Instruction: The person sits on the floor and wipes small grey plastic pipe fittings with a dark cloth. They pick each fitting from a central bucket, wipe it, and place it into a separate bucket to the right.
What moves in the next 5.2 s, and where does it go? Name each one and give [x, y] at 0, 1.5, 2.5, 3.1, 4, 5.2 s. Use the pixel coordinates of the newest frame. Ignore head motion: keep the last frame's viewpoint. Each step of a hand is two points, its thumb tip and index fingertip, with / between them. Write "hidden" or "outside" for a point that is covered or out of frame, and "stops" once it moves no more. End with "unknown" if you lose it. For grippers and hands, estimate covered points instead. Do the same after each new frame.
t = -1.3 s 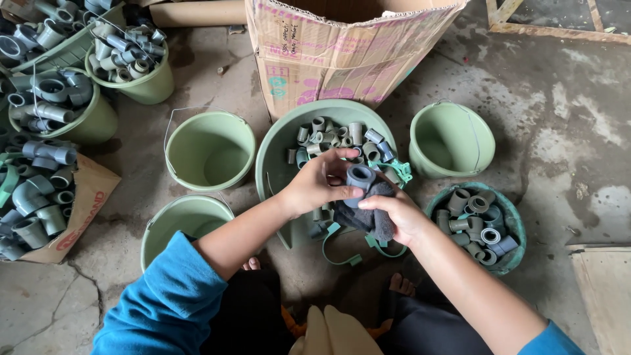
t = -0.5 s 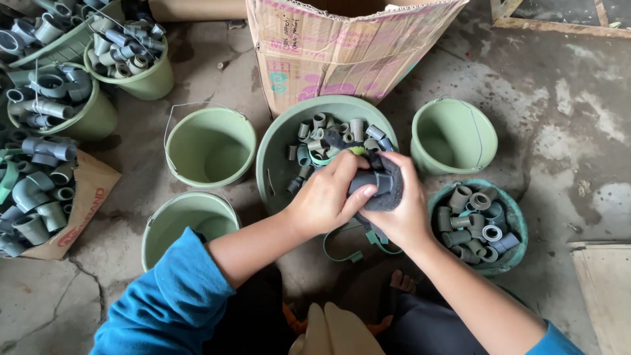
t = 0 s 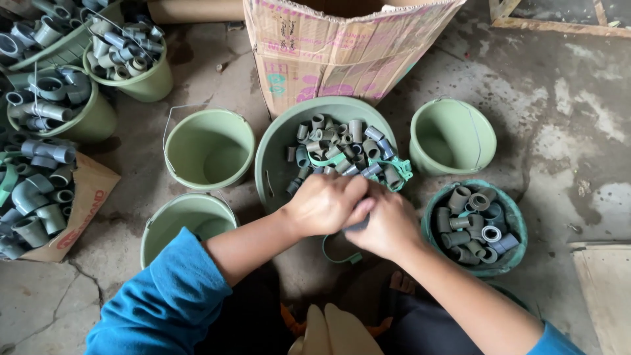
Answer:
dark grey cloth with green patch: [357, 223] [383, 214] [389, 191] [404, 198] [397, 198] [409, 201]
blue-grey pipe fitting: hidden [359, 199] [359, 165] [374, 181] [363, 181] [371, 181]
left hand: [370, 203]/[359, 194] [377, 206]/[352, 195] [355, 165]/[343, 165] [383, 209]/[381, 158] [359, 180]/[357, 167] [371, 195]/[368, 172]
right hand: [342, 223]/[357, 191] [364, 225]/[367, 197] [357, 209]/[387, 160] [370, 202]/[395, 182] [367, 201]/[388, 189] [380, 198]/[398, 190]

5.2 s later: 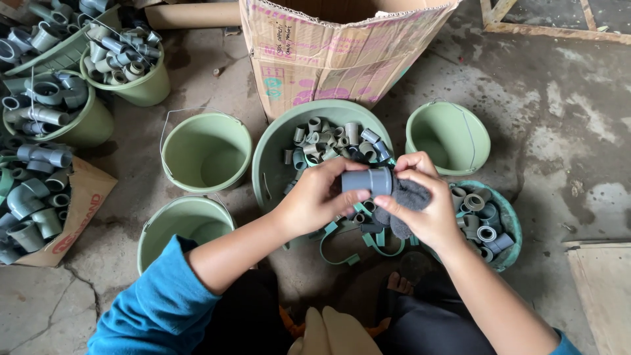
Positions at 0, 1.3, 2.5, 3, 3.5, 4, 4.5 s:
dark grey cloth with green patch: [404, 202] [388, 188] [398, 202] [385, 205] [391, 201] [404, 195] [367, 211]
blue-grey pipe fitting: [367, 182] [343, 167] [370, 184] [352, 202] [365, 175] [343, 189] [348, 190]
left hand: [367, 196]/[364, 174] [345, 179]/[335, 156] [364, 196]/[373, 176] [348, 177]/[357, 204] [357, 178]/[353, 161] [340, 158]/[343, 199] [336, 158]/[332, 191]
right hand: [375, 199]/[393, 191] [366, 196]/[384, 173] [375, 194]/[387, 195] [363, 216]/[382, 211] [371, 191]/[384, 197] [385, 200]/[397, 192] [357, 212]/[361, 202]

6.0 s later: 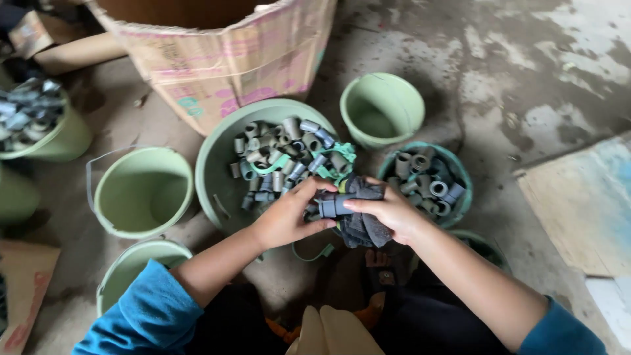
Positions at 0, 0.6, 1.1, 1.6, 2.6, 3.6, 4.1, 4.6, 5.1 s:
dark grey cloth with green patch: [363, 217] [451, 201] [504, 205] [497, 202] [296, 201] [270, 196] [282, 179] [303, 160] [363, 151]
blue-grey pipe fitting: [335, 205] [428, 191] [437, 177] [435, 173] [430, 174] stops
left hand: [334, 224]/[333, 190] [425, 201]/[417, 186] [432, 188]/[427, 173] [438, 185]/[421, 172] [265, 187]/[259, 183] [267, 176]/[253, 175] [270, 171]/[272, 155] [326, 199]/[311, 152] [290, 183]/[282, 162]
right hand: [337, 211]/[340, 194] [431, 195]/[446, 188] [489, 189]/[498, 192] [483, 188]/[488, 186] [291, 214]/[283, 173] [276, 184]/[279, 169] [325, 140]/[281, 152] [307, 130]/[290, 142] [377, 122]/[353, 130]

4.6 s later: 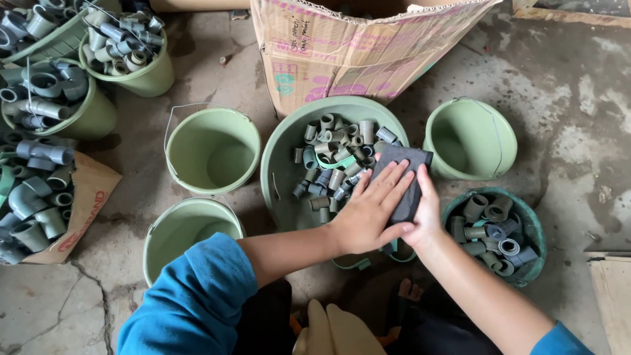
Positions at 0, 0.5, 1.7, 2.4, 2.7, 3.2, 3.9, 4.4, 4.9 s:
dark grey cloth with green patch: [402, 179] [455, 184] [449, 190] [367, 244] [381, 243] [373, 216] [357, 226] [370, 231] [413, 313]
olive-grey threaded pipe fitting: hidden hidden [352, 151] [363, 198] [369, 203] [347, 204] [353, 214] [357, 221] [370, 286]
left hand: [414, 228]/[412, 173] [347, 184]/[347, 161] [353, 163]/[358, 143] [371, 217]/[355, 193] [367, 236]/[364, 182] [363, 207]/[353, 183] [348, 199]/[349, 199] [368, 233]/[356, 218] [373, 328]/[389, 273]
right hand: [420, 151]/[394, 156] [485, 160]/[450, 159] [471, 161]/[438, 162] [386, 195]/[363, 206] [400, 185]/[373, 197] [371, 242]/[394, 166] [365, 252]/[368, 184] [355, 253]/[373, 210] [399, 321]/[368, 270]

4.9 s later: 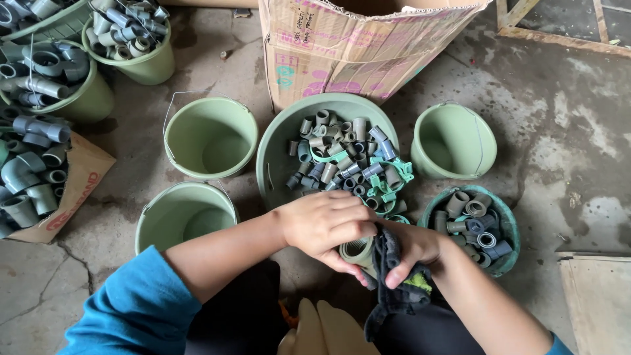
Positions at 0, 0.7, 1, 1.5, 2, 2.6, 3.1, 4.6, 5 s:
dark grey cloth with green patch: [396, 278] [366, 216] [350, 206] [375, 254] [348, 198] [370, 230] [406, 196] [394, 196] [394, 195]
olive-grey threaded pipe fitting: [359, 250] [354, 198] [353, 207] [351, 226] [353, 216] [354, 204] [352, 173] [376, 176] [365, 178]
left hand: [361, 280]/[377, 234] [362, 201]/[354, 192] [341, 185]/[342, 203] [355, 245]/[366, 216] [334, 171]/[341, 195] [353, 211]/[359, 197] [326, 194]/[335, 162] [360, 194]/[363, 155] [355, 177]/[353, 161]
right hand: [384, 285]/[357, 242] [355, 244]/[360, 204] [358, 228]/[357, 185] [365, 275]/[352, 241] [365, 192]/[349, 174] [355, 251]/[351, 213] [390, 211]/[385, 182] [381, 192]/[393, 185] [369, 200]/[380, 185]

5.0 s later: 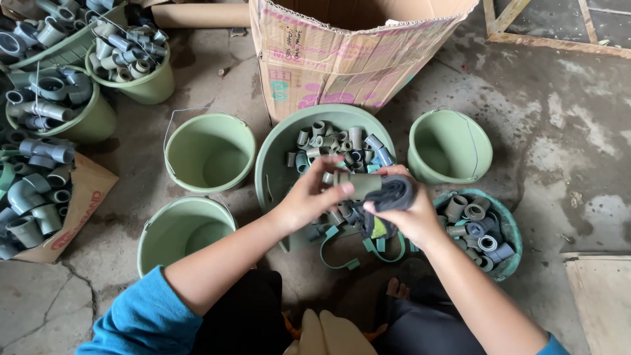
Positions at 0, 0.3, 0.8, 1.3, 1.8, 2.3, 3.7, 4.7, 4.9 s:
dark grey cloth with green patch: [388, 201] [385, 202] [384, 203] [392, 189] [377, 206] [354, 221] [376, 220] [377, 216] [376, 222]
olive-grey threaded pipe fitting: [359, 185] [359, 178] [355, 178] [321, 178] [343, 199] [343, 221] [337, 218] [357, 205] [347, 210]
left hand: [349, 184]/[347, 169] [349, 192]/[348, 158] [356, 198]/[357, 161] [336, 183]/[328, 166] [339, 222]/[338, 187] [344, 228]/[344, 207] [339, 194]/[348, 217] [355, 191]/[347, 197] [349, 184]/[355, 210]
right hand: [363, 207]/[374, 191] [369, 199]/[380, 194] [364, 193]/[376, 193] [375, 193]/[384, 153] [369, 226]/[369, 171] [351, 232]/[353, 193] [355, 239]/[372, 188] [357, 218]/[370, 202] [358, 218]/[374, 207]

